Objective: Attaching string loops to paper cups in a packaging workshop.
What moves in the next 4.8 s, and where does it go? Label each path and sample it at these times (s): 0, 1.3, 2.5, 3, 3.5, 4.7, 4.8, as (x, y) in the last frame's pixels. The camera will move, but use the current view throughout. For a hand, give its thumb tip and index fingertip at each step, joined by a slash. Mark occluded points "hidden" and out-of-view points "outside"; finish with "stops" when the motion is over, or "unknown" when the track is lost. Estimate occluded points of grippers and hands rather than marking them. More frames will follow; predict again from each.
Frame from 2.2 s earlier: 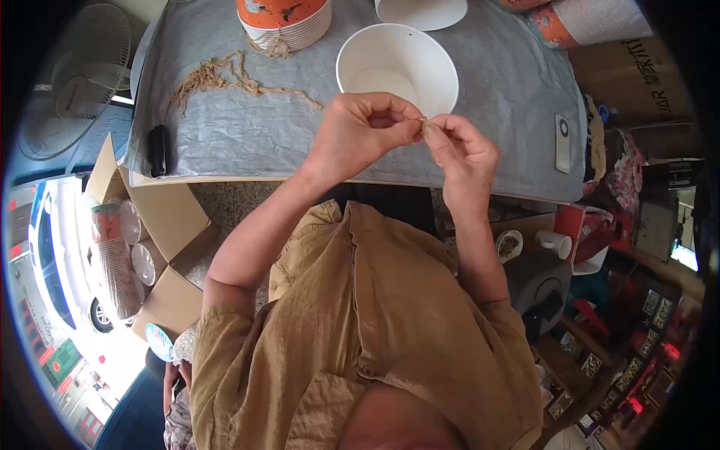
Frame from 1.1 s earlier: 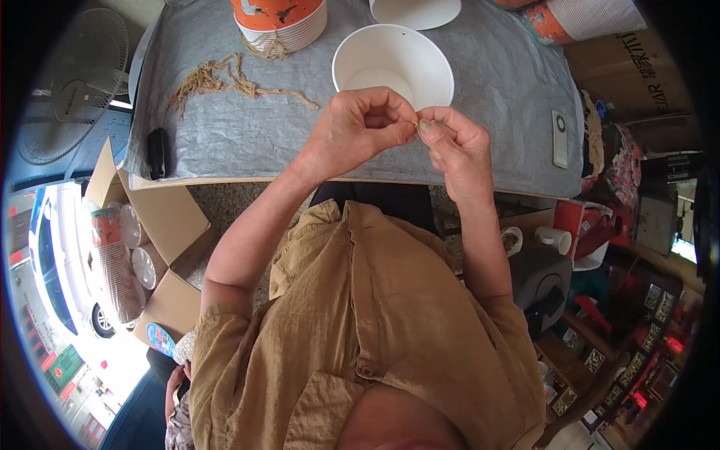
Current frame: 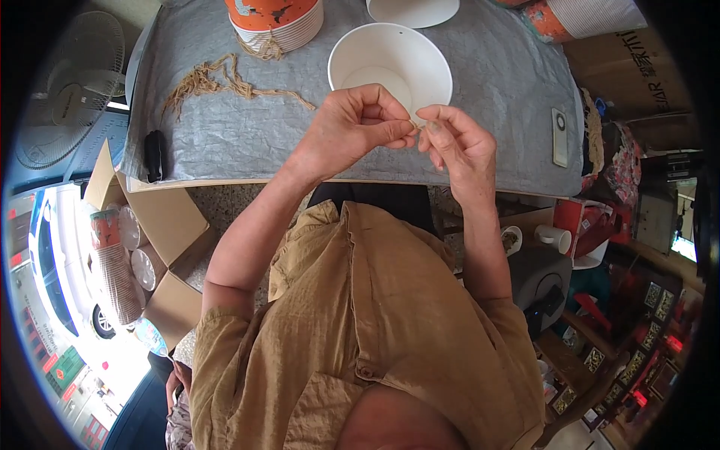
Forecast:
orange paper cup with white inside: (389, 69) (389, 69) (394, 79) (363, 66) stops
piece of jute string: (417, 128) (425, 123) (470, 122) (499, 121) (482, 129) (403, 141) (404, 139)
left hand: (408, 126)/(405, 123) (405, 128)/(415, 104) (390, 134)/(391, 127) (403, 118)/(400, 104) (422, 179)/(420, 179) (376, 164)/(369, 162) (375, 164)/(367, 162)
right hand: (431, 120)/(421, 114) (435, 113)/(428, 117) (517, 121)/(511, 116) (519, 131)/(507, 124) (505, 138)/(497, 129) (389, 169)/(387, 161) (388, 169)/(388, 163)

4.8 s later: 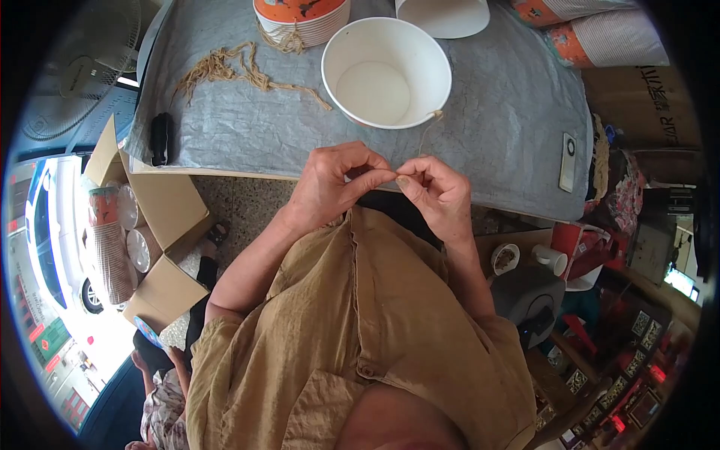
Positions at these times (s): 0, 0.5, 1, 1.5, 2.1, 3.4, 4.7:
orange paper cup with white inside: (386, 74) (386, 74) (413, 85) (398, 110) (395, 116) (400, 114) (401, 94)
piece of jute string: (421, 152) (425, 153) (466, 58) (435, 102) (415, 112) (419, 110) (408, 114)
left hand: (388, 174)/(380, 171) (379, 163)/(366, 160) (405, 153)/(410, 126) (353, 158)/(354, 144) (346, 180)/(354, 168) (350, 178)/(361, 167) (385, 154)/(396, 147)
right hand: (401, 180)/(401, 173) (427, 162)/(423, 161) (465, 42)/(458, 37) (415, 146)/(422, 151) (392, 169)/(393, 170) (392, 170)/(397, 175) (405, 158)/(392, 162)

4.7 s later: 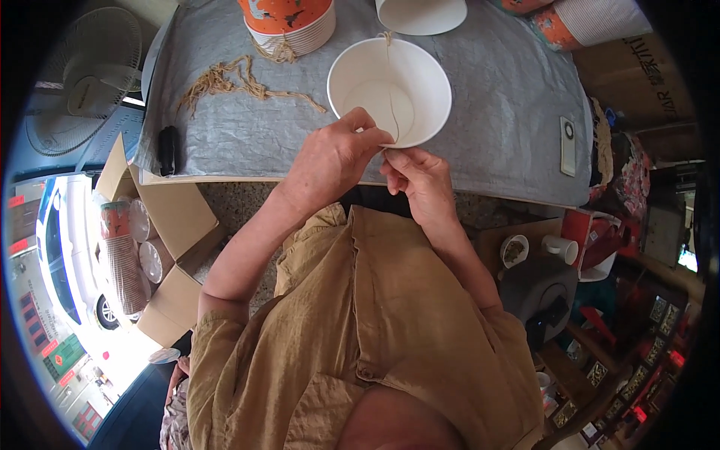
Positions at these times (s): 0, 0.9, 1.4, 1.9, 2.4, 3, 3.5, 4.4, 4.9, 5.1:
orange paper cup with white inside: (389, 92) (390, 89) (369, 79) (364, 88) (357, 91) (355, 79) (366, 83) (393, 82) (397, 85) (398, 85)
piece of jute string: (393, 108) (372, 99) (380, 90) (364, 92) (382, 90) (394, 85) (402, 88) (415, 95) (409, 108) (409, 108)
left hand: (374, 148)/(384, 140) (378, 117)/(385, 107) (373, 97)/(392, 99) (353, 99)/(363, 60) (359, 130)/(387, 67) (378, 110)/(389, 127) (378, 122)/(385, 128) (386, 126)/(390, 122) (387, 124)/(386, 111) (384, 127)/(382, 116)
right hand: (394, 150)/(384, 155) (414, 140)/(422, 139) (401, 137)/(401, 133) (397, 140)/(398, 131) (389, 132)/(387, 121) (411, 126)/(418, 118) (406, 118)/(407, 121) (401, 103)/(402, 108) (396, 111)/(398, 118) (397, 112)/(396, 118)

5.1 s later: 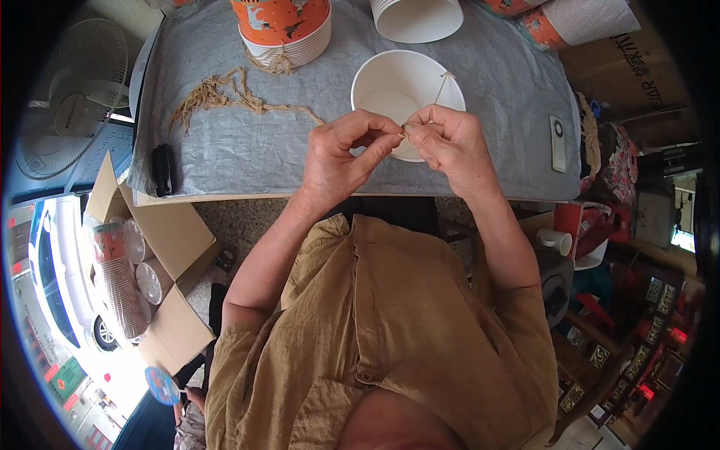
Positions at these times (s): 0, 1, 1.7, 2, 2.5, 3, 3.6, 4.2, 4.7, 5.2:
orange paper cup with white inside: (407, 99) (406, 99) (407, 102) (409, 103) (409, 104) (413, 106) (414, 108) (414, 107) (416, 107) (419, 112)
left hand: (394, 141)/(391, 129) (393, 132)/(395, 127) (398, 136)/(399, 132) (405, 141)/(404, 134) (404, 143)/(404, 138) (402, 143)/(401, 138) (401, 141)/(394, 128) (398, 141)/(399, 111) (400, 142)/(403, 110) (405, 126)/(407, 129)
right hand: (407, 127)/(406, 132) (404, 140)/(411, 134) (411, 139)/(413, 136) (414, 134)/(412, 135) (423, 120)/(414, 125) (415, 141)/(409, 131) (415, 138)/(410, 134) (420, 130)/(419, 130) (426, 123)/(425, 121) (429, 134)/(432, 131)

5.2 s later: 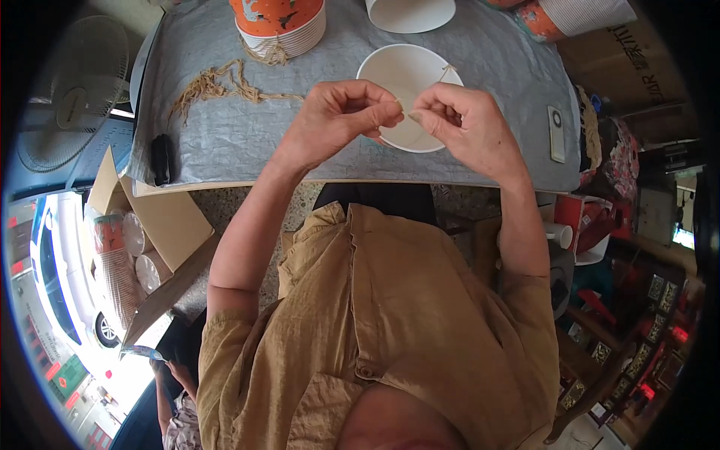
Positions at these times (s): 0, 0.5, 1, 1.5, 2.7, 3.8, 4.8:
orange paper cup with white inside: (409, 94) (414, 102) (417, 103) (478, 91) outside outside outside
piece of jute string: (421, 108) (476, 88) (415, 73) (432, 36) (238, 5) hidden hidden
left hand: (395, 107)/(398, 111) (396, 137)/(396, 130) (399, 115)/(401, 112) (408, 93)/(419, 91) outside (236, 17)/(231, 13) (237, 21)/(228, 28)
right hand: (420, 116)/(423, 114) (498, 79)/(495, 82) (462, 46)/(459, 19) (501, 165)/(544, 88) unknown

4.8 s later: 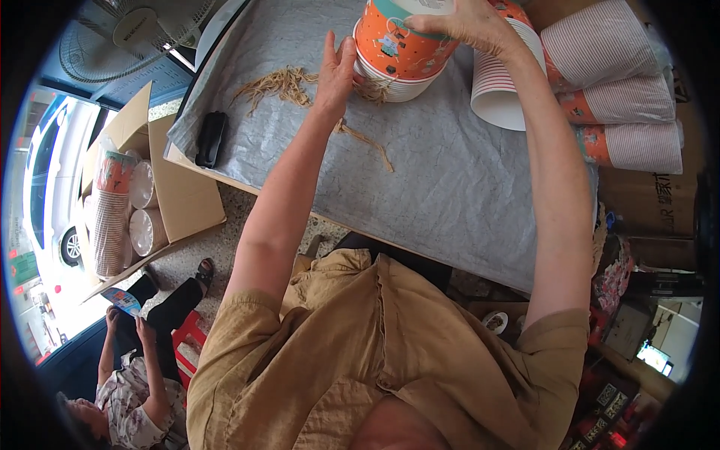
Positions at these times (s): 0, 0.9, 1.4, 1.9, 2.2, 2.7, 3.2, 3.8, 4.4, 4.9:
left hand: (351, 38)/(331, 35) (363, 24)/(356, 32) (333, 63)/(329, 44) (368, 88)/(363, 83) (374, 97)/(370, 88) (367, 94)/(371, 88) (393, 84)/(348, 52) (347, 81)/(346, 75) (479, 93)/(477, 84) (478, 108)/(475, 102)
right hand: (420, 38)/outside (413, 27)/outside (404, 32)/outside (401, 29)/outside (401, 27)/outside (399, 32)/outside (397, 28)/outside (549, 66)/(562, 52) (528, 127)/(534, 125) (530, 132)/(536, 132)

